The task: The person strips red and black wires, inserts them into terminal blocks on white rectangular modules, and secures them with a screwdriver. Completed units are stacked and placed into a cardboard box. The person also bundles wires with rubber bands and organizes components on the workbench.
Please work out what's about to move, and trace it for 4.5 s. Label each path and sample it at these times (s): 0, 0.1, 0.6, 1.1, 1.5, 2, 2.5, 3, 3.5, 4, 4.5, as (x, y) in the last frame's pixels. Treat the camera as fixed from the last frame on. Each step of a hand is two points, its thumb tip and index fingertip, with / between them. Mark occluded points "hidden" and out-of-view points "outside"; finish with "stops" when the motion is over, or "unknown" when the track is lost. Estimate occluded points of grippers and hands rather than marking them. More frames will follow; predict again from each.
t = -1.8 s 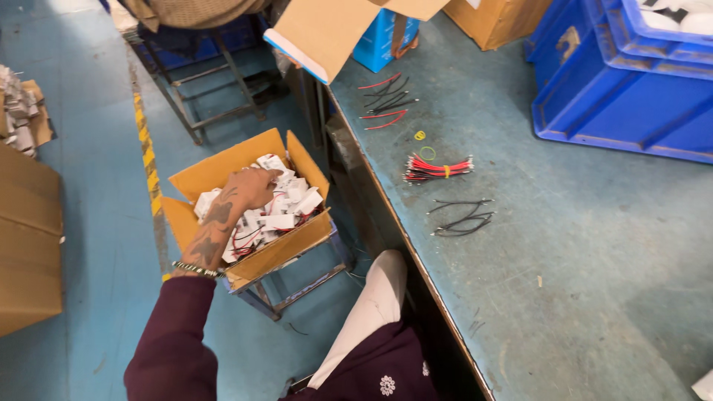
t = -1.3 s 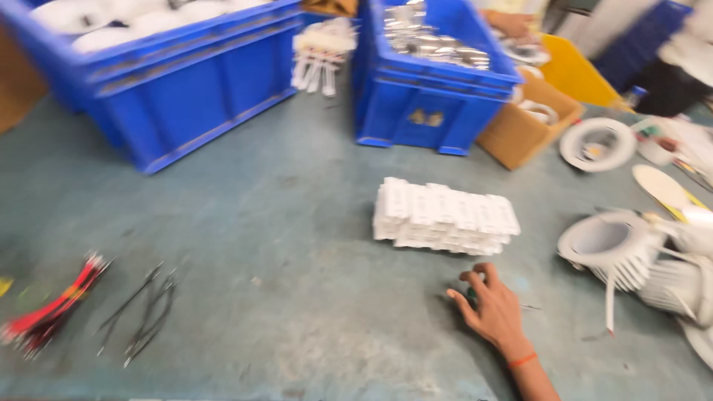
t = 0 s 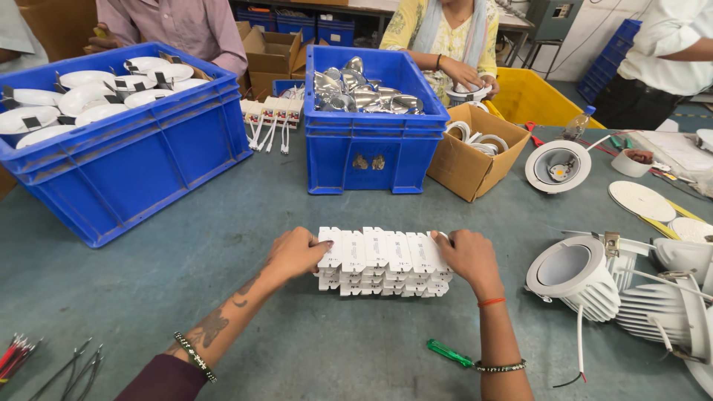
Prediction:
row of white rectangular modules: (384, 250) (383, 250) (382, 251) (383, 250) (379, 255) (337, 378) (332, 375) (328, 378) (327, 385) (312, 354) (300, 327)
left hand: (329, 246)/(322, 258) (328, 245)/(322, 256) (322, 250)/(318, 254) (324, 256)/(319, 258) (319, 260)/(313, 262) (265, 392)/(259, 384) outside/(314, 338) (314, 395)/(294, 335) (265, 383)/outside (244, 365)/(232, 367) (228, 375)/(210, 333)
right hand: (434, 234)/(453, 255) (435, 233)/(452, 254) (436, 237)/(450, 255) (437, 246)/(448, 250) (437, 255)/(443, 260) (400, 365)/(413, 361) (370, 374)/(395, 337) (375, 378)/(402, 341) (378, 367)/(397, 369) (364, 333)/(382, 329) (350, 317)/(364, 304)

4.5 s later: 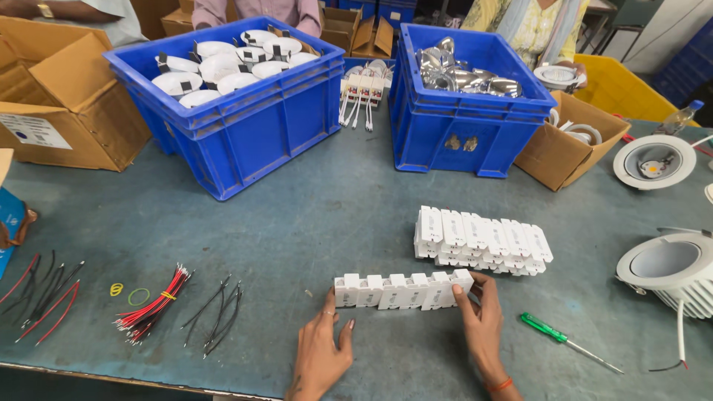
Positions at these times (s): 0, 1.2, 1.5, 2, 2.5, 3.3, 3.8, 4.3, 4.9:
row of white rectangular modules: (403, 292) (397, 342) (393, 319) (391, 313) (380, 317) stops
red and black wire bundle with yellow band: (156, 305) (156, 305) (156, 305) (152, 318) (235, 297) (363, 344) stops
left hand: (349, 324)/(332, 286) (387, 362)/(365, 320) (373, 339)/(352, 301) (204, 300)/(183, 288) (257, 299)/(237, 304) (355, 328)/(358, 324) (355, 333)/(355, 326) stops
right hand: (458, 286)/(467, 277) (440, 341)/(446, 312) (429, 325)/(435, 296) (429, 317)/(440, 288) (413, 320)/(418, 300) (369, 320)/(362, 314) (367, 330)/(370, 322) stops

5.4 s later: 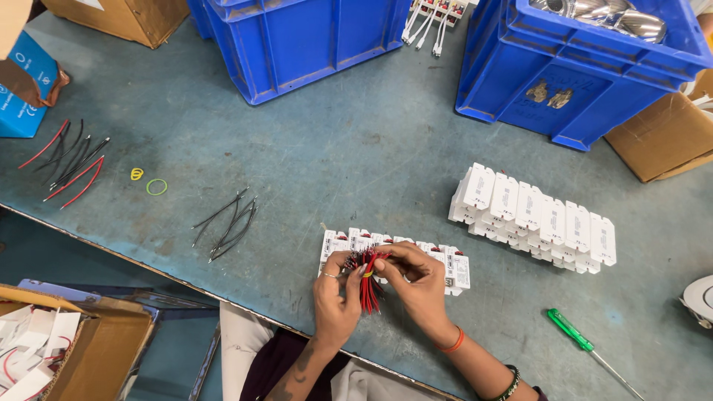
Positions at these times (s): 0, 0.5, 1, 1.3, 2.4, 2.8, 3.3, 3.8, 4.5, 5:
red and black wire bundle with yellow band: (368, 277) (367, 279) (364, 279) (365, 281) (365, 280) (363, 280) (366, 280) (361, 281) (355, 276) (353, 275)

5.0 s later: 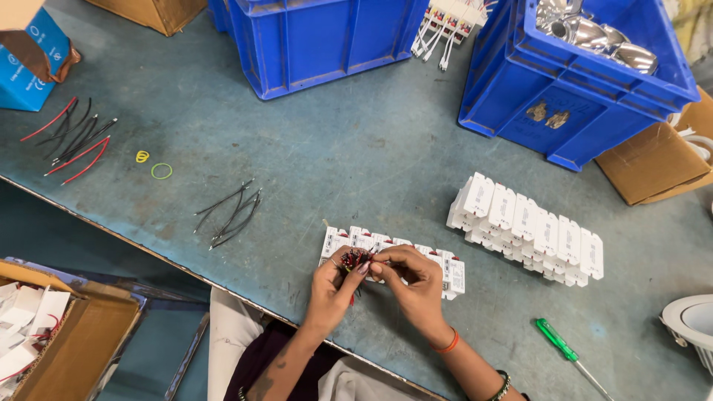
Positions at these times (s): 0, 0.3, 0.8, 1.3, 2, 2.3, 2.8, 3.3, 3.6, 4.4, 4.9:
red and black wire bundle with yellow band: (355, 271) (349, 267) (344, 280) (340, 288) (335, 288) (335, 286) (334, 280) (334, 281) (320, 307) (178, 335) (192, 327)
small bunch of red wires: hidden hidden hidden hidden hidden hidden hidden hidden hidden (282, 217) (271, 249)
left hand: (364, 265)/(369, 259) (358, 263)/(363, 256) (353, 274)/(349, 258) (348, 277)/(357, 264) (345, 275)/(357, 269) (339, 272)/(347, 261) (340, 272)/(330, 252) (341, 281)/(336, 264) (334, 298)/(340, 292) (201, 311)/(209, 312) (184, 310)/(203, 293)
right hand: (377, 267)/(376, 260) (371, 272)/(374, 264) (368, 280)/(369, 272) (358, 289)/(361, 280) (353, 292)/(356, 285) (349, 294)/(354, 279) (354, 292)/(355, 277) (354, 298)/(351, 286) (345, 313)/(344, 304) (319, 214)/(321, 207) (290, 230)/(300, 227)

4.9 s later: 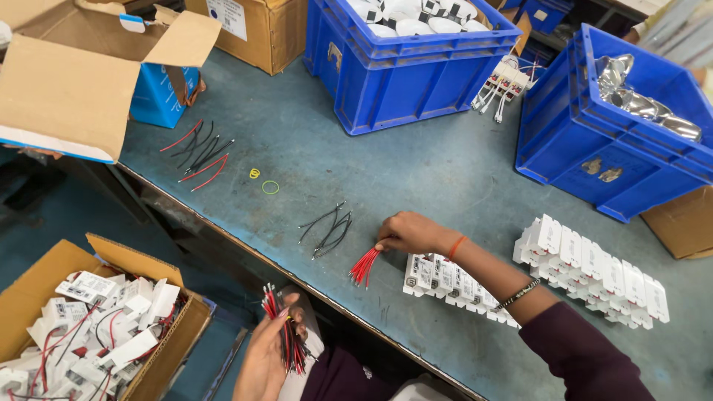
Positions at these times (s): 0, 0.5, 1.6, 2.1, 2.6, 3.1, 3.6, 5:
red and black wire bundle with yellow band: (286, 329) (323, 319) (422, 273) (464, 292) stops
left hand: (282, 312)/(296, 299) (314, 299)/(335, 282) (432, 270)/(427, 258) (467, 297)/(468, 282) (460, 289)/(472, 284) (463, 289)/(469, 279) (468, 294)/(472, 278) (468, 299)/(468, 282)
right hand: (378, 250)/(383, 249) (399, 234)/(399, 230) (455, 286)/(448, 272) (478, 283)/(478, 276) (483, 279)/(481, 282) (485, 282)/(489, 277) (477, 289)/(479, 267) (478, 288)/(474, 278)

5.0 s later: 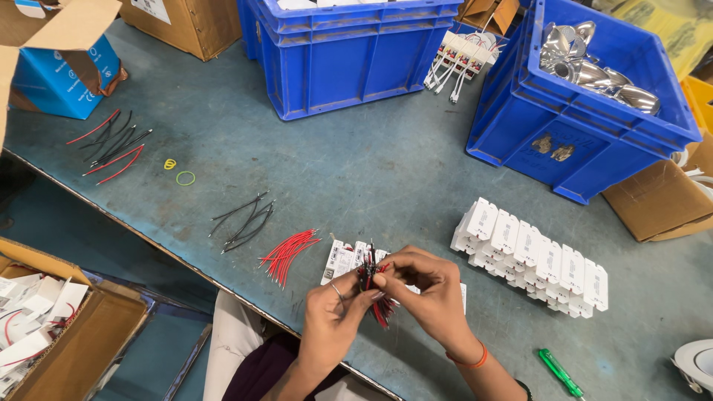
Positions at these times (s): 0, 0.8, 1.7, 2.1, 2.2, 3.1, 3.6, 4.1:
red and black wire bundle with yellow band: (373, 286) (367, 287) (354, 291) (380, 339) (379, 340) (364, 331) (377, 336) (376, 323)
left hand: (373, 291)/(377, 272) (372, 292)/(369, 274) (359, 282)/(366, 272) (382, 309)/(400, 326) (384, 308)/(400, 327) (370, 316)/(383, 322) (384, 322)/(399, 328) (371, 311)/(395, 309)
right hand: (381, 279)/(378, 268) (382, 277)/(381, 267) (371, 289)/(375, 277) (399, 323)/(394, 315) (399, 323)/(394, 315) (389, 324)/(384, 311) (400, 316)/(393, 310) (398, 299)/(393, 289)

